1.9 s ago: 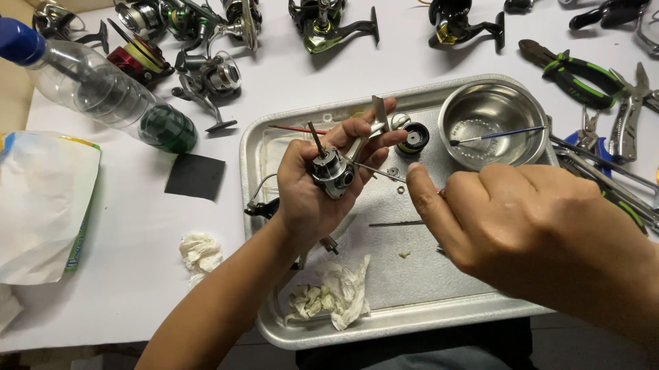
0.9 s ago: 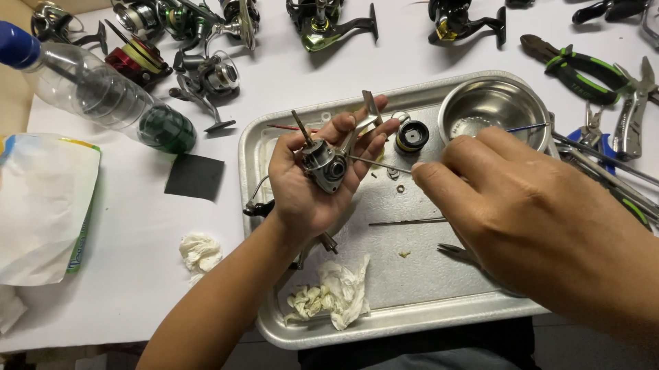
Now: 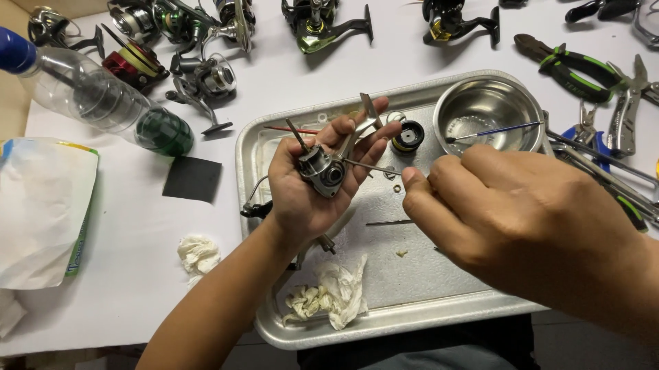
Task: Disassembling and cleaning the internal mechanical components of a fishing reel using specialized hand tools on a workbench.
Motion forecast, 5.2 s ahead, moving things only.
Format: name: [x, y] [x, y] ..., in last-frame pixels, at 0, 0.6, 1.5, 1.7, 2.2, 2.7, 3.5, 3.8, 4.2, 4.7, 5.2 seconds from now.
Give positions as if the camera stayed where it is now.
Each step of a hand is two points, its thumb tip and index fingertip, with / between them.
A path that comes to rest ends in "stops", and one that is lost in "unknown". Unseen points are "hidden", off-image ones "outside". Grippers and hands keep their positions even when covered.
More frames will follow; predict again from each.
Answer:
silver fishing reel body: [324, 171] [329, 176] [333, 178] [331, 174] [324, 175] [319, 177] stops
long red-handled screwdriver: [394, 173] [418, 184] [415, 183] [414, 189] [435, 178] [436, 185] [420, 194] [414, 200] [401, 193] [422, 188] [412, 186]
left hand: [313, 142]/[351, 132] [318, 155]/[358, 137] [321, 161]/[361, 140] [322, 157]/[360, 136] [307, 145]/[338, 138] [301, 153]/[322, 151] [294, 159]/[316, 157] [293, 165]/[309, 154] [296, 166]/[309, 157] stops
right hand: [410, 168]/[458, 210] [429, 193]/[414, 193] [432, 192]/[403, 189] [396, 184]/[441, 209] [446, 198]/[445, 176] [459, 197]/[442, 190] [436, 209]/[424, 201] [426, 213]/[420, 212] [444, 229]/[425, 204] [420, 209]/[467, 206] [412, 200]/[463, 218]

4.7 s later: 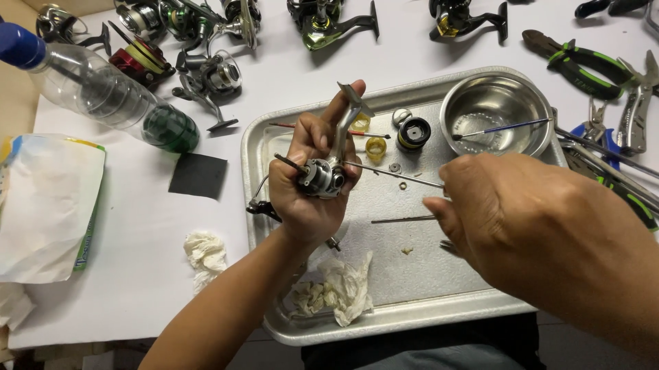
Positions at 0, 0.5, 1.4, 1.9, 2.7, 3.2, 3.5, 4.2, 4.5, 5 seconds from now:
silver fishing reel body: [325, 177] [324, 175] [328, 176] [327, 174] [327, 171] [327, 172] [329, 173] [324, 163] stops
long red-handled screwdriver: [430, 184] [421, 182] [425, 176] [405, 178] [408, 172] [410, 178] [398, 179] [507, 164] [506, 191] [510, 191]
left hand: [305, 159]/[322, 152] [307, 160]/[319, 149] [315, 153]/[329, 153] [314, 151]/[328, 151] [313, 147]/[330, 149] [313, 150]/[323, 151] [314, 153]/[326, 151] [298, 131]/[324, 137] [304, 139]/[327, 128] [304, 134]/[332, 123]
right hand: [429, 205]/[477, 203] [421, 196]/[473, 214] [432, 185]/[468, 194] [456, 218]/[466, 212] [453, 235]/[464, 199] [427, 196]/[447, 188] [422, 183]/[457, 216] [528, 176]/[510, 156] [526, 206]/[518, 191] [530, 201]/[531, 195]

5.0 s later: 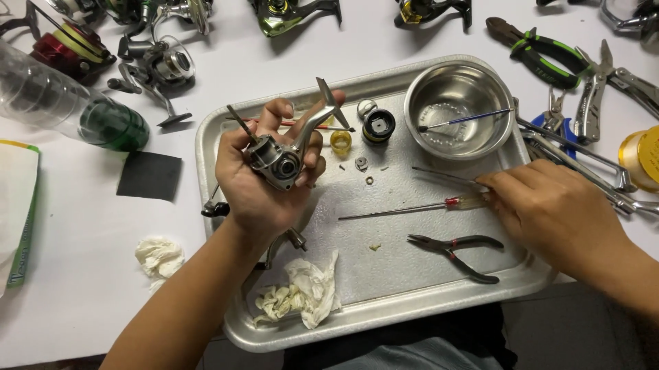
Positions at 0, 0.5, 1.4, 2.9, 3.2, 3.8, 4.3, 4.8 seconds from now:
silver fishing reel body: [278, 161] [282, 160] [285, 157] [290, 160] [290, 164] [293, 166] stops
stubby yellow-handled screwdriver: hidden hidden hidden hidden [577, 207] [389, 172] [383, 175] [362, 169]
left hand: [254, 130]/[285, 118] [264, 131]/[295, 108] [265, 120]/[298, 108] [273, 127]/[304, 106] [277, 135]/[305, 109] [280, 148]/[306, 109] [281, 157]/[307, 116] [275, 142]/[306, 119]
right hand: [492, 193]/[493, 187] [506, 198]/[466, 190] [468, 216]/[466, 203] unknown

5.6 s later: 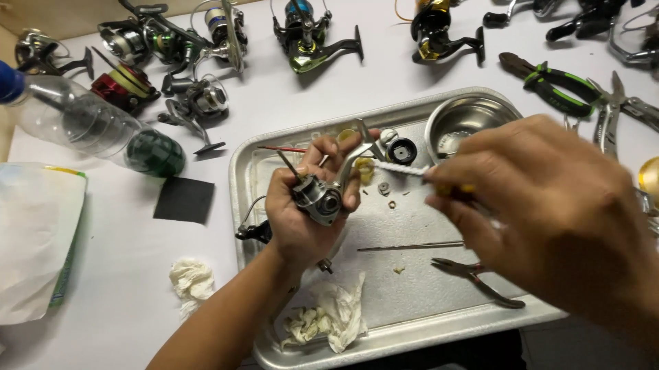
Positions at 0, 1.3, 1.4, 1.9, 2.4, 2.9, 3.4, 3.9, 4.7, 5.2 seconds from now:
long red-handled screwdriver: hidden [498, 214] [493, 210] [553, 211] [462, 218] [434, 214] [434, 222] [426, 226] [410, 238] [413, 225]
stubby yellow-handled screwdriver: [441, 179] [617, 169] stops
left hand: [307, 173]/[332, 154] [297, 162]/[317, 152] [300, 164]/[320, 152] [307, 165]/[325, 156] [312, 173]/[331, 155] [309, 177]/[325, 142] [319, 191]/[318, 144] [311, 183]/[318, 147] [293, 179]/[304, 154] [295, 175]/[311, 155]
right hand: [434, 197]/[445, 171] [513, 233]/[514, 213] [513, 231]/[511, 211] [602, 220]/[583, 200] [498, 229]/[478, 207] [464, 222]/[454, 215] [458, 232]/[454, 228] [446, 241]/[449, 223] [425, 257]/[435, 235] [429, 244]/[435, 216]

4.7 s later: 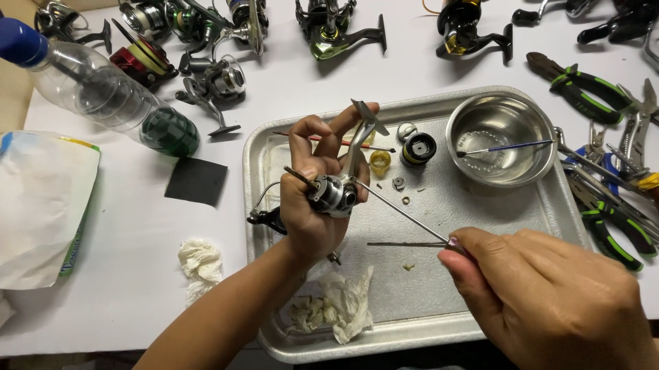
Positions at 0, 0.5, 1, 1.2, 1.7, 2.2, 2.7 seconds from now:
long red-handled screwdriver: [439, 237] [442, 224] [461, 221] [450, 216] [452, 210] [449, 206] [440, 208]
left hand: [315, 168]/[327, 144] [317, 165]/[334, 145] [328, 168]/[344, 151] [337, 172]/[348, 152] [327, 167]/[346, 150] stops
right hand: [446, 258]/[458, 236] [452, 245]/[461, 216] [467, 239]/[477, 222] [480, 233]/[470, 216] [453, 210]/[482, 220] [464, 222]/[473, 216] [461, 215]/[462, 209]

